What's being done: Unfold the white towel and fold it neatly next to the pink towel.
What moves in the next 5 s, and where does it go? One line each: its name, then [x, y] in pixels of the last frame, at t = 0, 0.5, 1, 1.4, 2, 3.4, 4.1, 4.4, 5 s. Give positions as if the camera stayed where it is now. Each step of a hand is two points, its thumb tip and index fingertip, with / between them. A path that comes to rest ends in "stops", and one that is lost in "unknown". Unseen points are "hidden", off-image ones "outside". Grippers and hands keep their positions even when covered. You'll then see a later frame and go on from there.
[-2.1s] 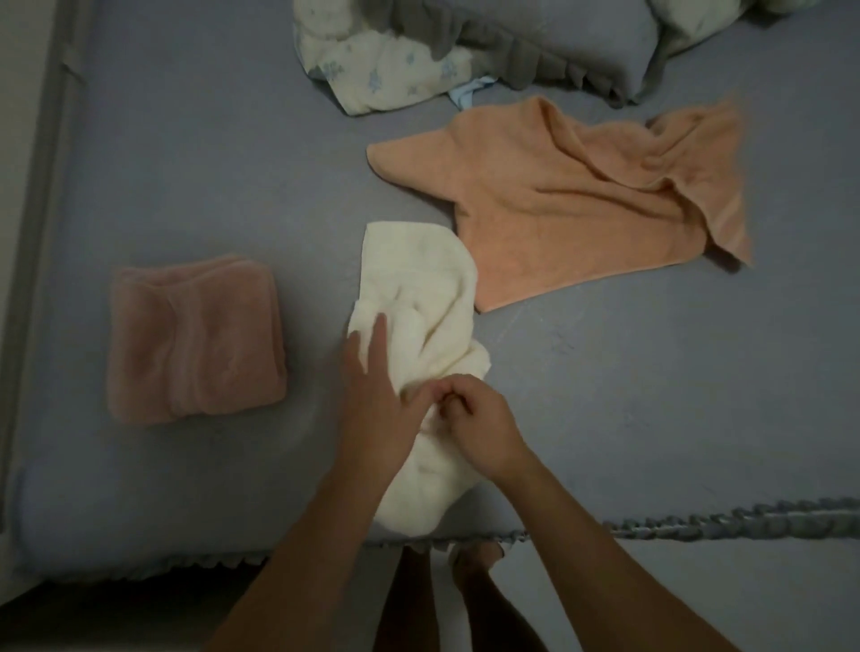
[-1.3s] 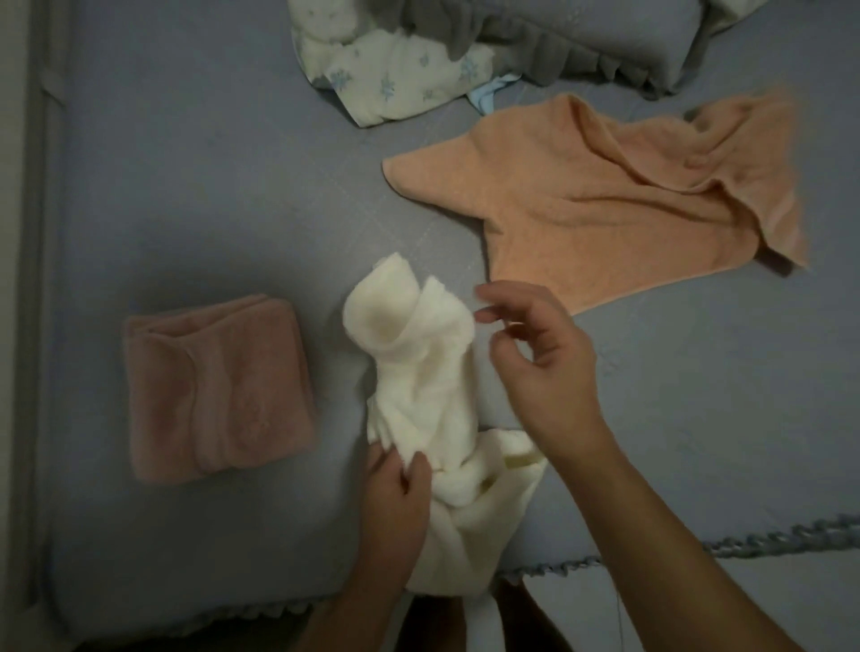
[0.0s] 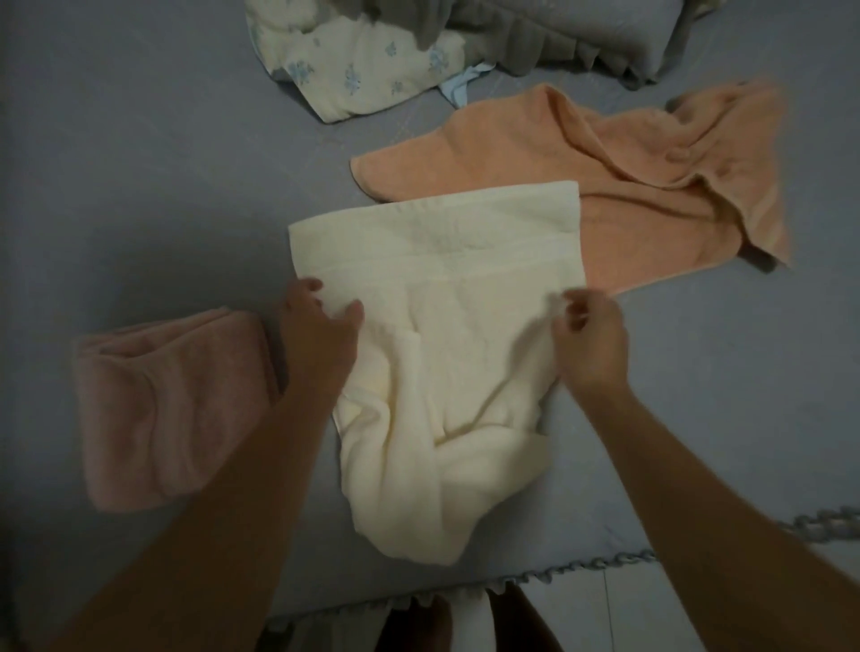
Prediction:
white towel: [441, 363] [455, 393] [465, 449] [486, 495] [493, 461] [491, 422] [458, 341] [463, 338] [472, 364]
left hand: [358, 307]/[324, 291] [490, 595]/[480, 535] outside outside/[473, 639] [462, 609]/[452, 590] [332, 474]/[333, 452] [334, 305]/[315, 311] [387, 427]/[370, 421] [349, 521]/[354, 525]
right hand: [559, 320]/[567, 300] [504, 546]/[484, 486] [579, 617]/[551, 632] outside outside/[681, 619] [656, 380]/[665, 386] [586, 276]/[591, 264] [599, 404]/[592, 399] [647, 456]/[666, 474]

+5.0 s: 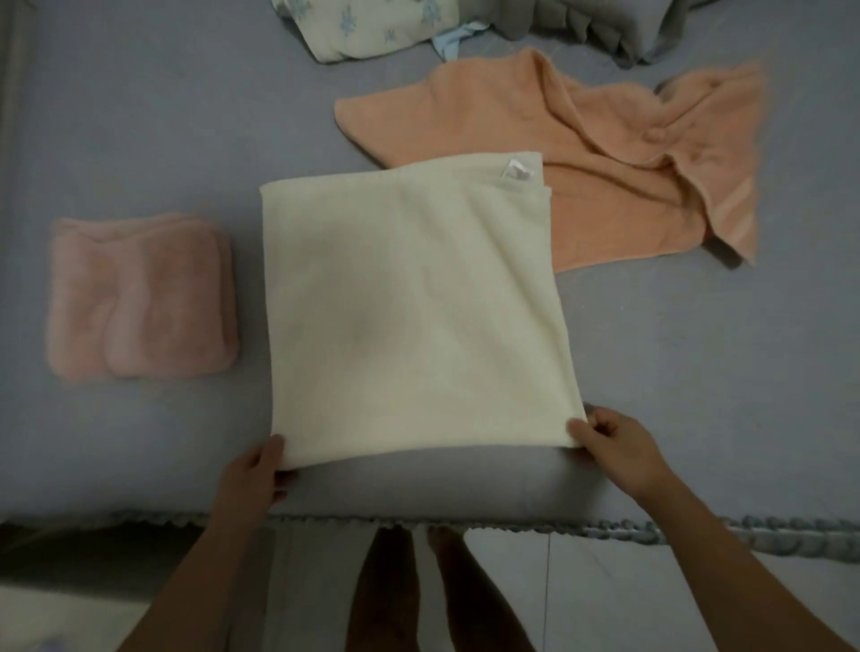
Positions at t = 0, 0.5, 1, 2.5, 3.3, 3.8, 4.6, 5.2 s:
white towel: [419, 312] [424, 366] [432, 388] [432, 401] [417, 325] [421, 333] [414, 277] [415, 415]
left hand: [278, 436]/[286, 445] [297, 502]/[297, 512] [307, 351]/[291, 359] [285, 564]/[281, 568] [294, 341]/[284, 309] [389, 294]/[374, 285] [360, 413]/[362, 405] [354, 545]/[330, 513]
right hand: [571, 425]/[585, 444] [587, 454]/[580, 461] [540, 286]/[548, 275] [618, 491]/[624, 522] [535, 285]/[555, 279] [536, 327]/[550, 345] [442, 416]/[443, 419] [496, 550]/[512, 519]

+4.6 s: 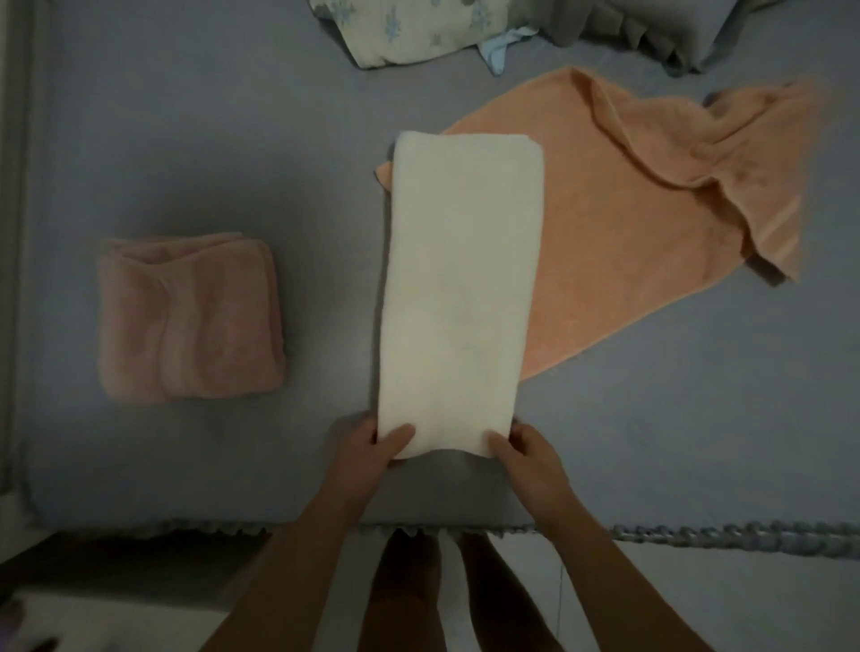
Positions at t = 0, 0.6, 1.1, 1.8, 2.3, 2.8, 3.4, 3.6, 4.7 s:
white towel: [460, 293] [487, 455] [475, 349] [469, 331] [466, 319] [466, 316] [461, 327] [466, 323] [55, 286]
left hand: [409, 430]/[409, 420] [425, 567]/[396, 535] [414, 319]/[409, 315] [415, 292]/[403, 286] [424, 250]/[420, 248] [438, 258]/[422, 265] [465, 321]/[456, 279] [441, 298]/[428, 258] outside
right hand: [491, 433]/[489, 434] [569, 577]/[583, 547] [543, 271]/[525, 287] [496, 287]/[497, 258] [501, 261]/[502, 245] [516, 244]/[516, 246] [490, 275]/[486, 230] [495, 269]/[497, 228] [204, 324]/[214, 284]

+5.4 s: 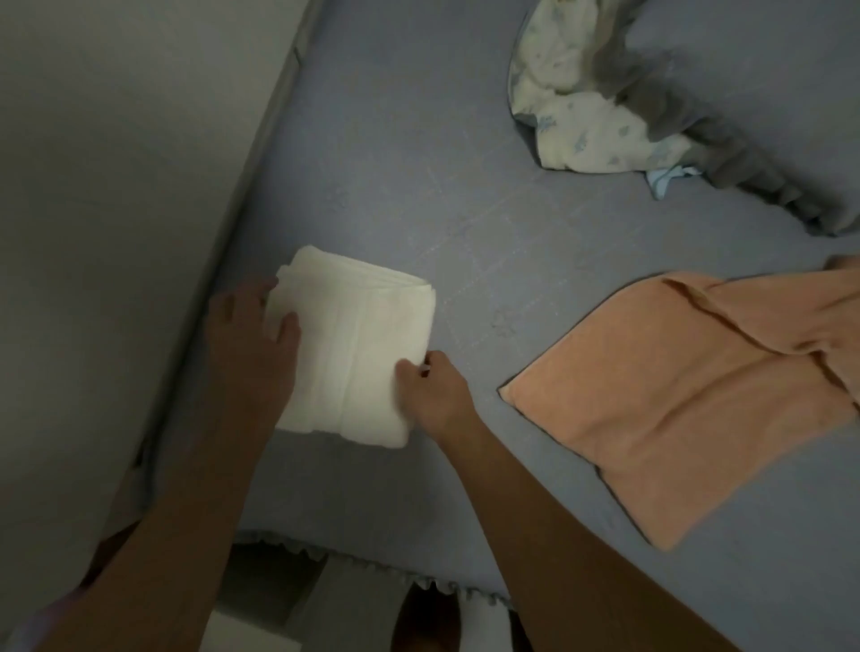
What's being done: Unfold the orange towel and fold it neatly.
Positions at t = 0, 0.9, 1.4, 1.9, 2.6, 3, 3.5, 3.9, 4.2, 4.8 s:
white towel: [352, 350] [325, 326] stops
orange towel: hidden [738, 377] [726, 396] [753, 413] [736, 413] [691, 371] [673, 376] [711, 410] [663, 453] [670, 452]
left hand: [289, 319]/[274, 288] [710, 357]/[714, 287] [636, 409]/[621, 400] [736, 420]/[743, 362] [806, 399]/[794, 381] [660, 207]/[630, 224] [592, 505]/[563, 451] [572, 513]/[559, 523] [514, 568]/[508, 573] [522, 611]/[519, 614]
right hand: [402, 360]/[410, 365] [806, 427]/[822, 427] outside/[853, 460] [859, 406]/outside [856, 408]/[847, 410] [791, 436]/[785, 453] [691, 539]/[686, 532] [779, 583]/[778, 575] outside outside

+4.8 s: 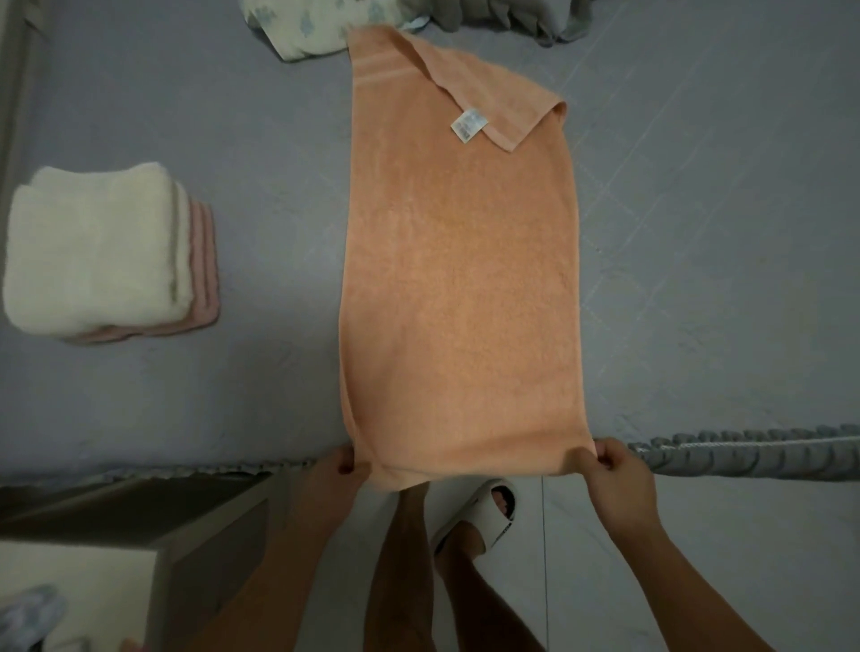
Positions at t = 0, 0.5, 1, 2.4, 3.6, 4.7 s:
orange towel: [464, 276] [463, 271] [460, 258] [460, 252] [468, 211] [462, 169]
left hand: [368, 465]/[366, 469] [357, 404]/[359, 396] [426, 234]/[423, 192] [363, 400]/[350, 409] [338, 387]/[348, 358] [367, 31]/[359, 41]
right hand: [576, 458]/[589, 474] [567, 424]/[564, 433] [514, 156]/[507, 164] [561, 429]/[566, 436] [601, 394]/[593, 368] [566, 59]/[575, 58]

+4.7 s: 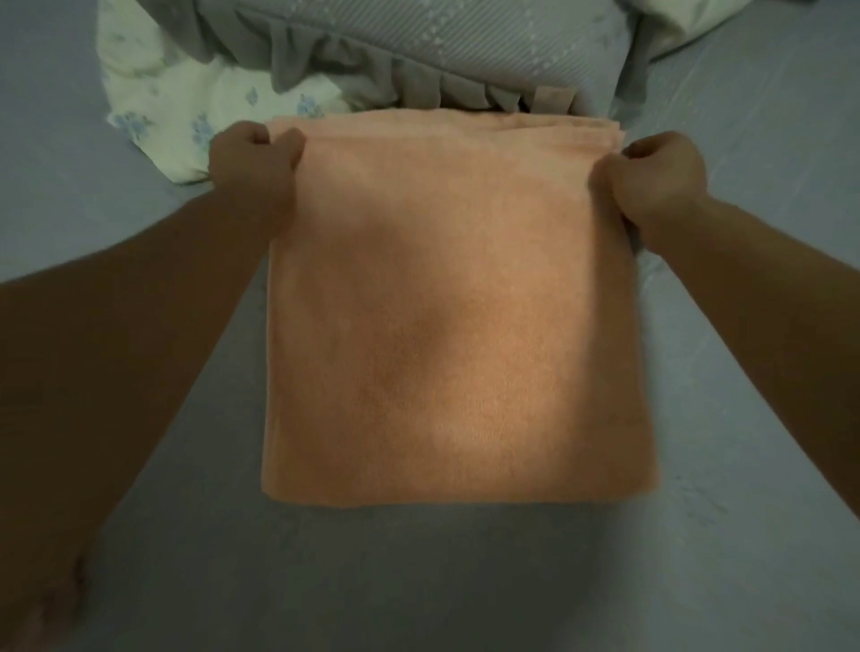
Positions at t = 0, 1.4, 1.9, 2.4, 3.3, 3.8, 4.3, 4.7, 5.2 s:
orange towel: [457, 316] [478, 562] [477, 547] [472, 538] [469, 527] [472, 532] outside [468, 548] [473, 518]
left hand: [300, 135]/[289, 149] [304, 583]/[287, 583] [257, 365]/[269, 362] [295, 370]/[269, 328] [444, 585]/[434, 512] outside outside [257, 473]/[250, 463] [289, 452]/[287, 445]
right hand: [610, 163]/[620, 155] [670, 555]/[672, 550] [660, 328]/[645, 329] [642, 348]/[659, 322] [553, 595]/[571, 513] outside outside [663, 419]/[658, 441] [648, 439]/[666, 470]

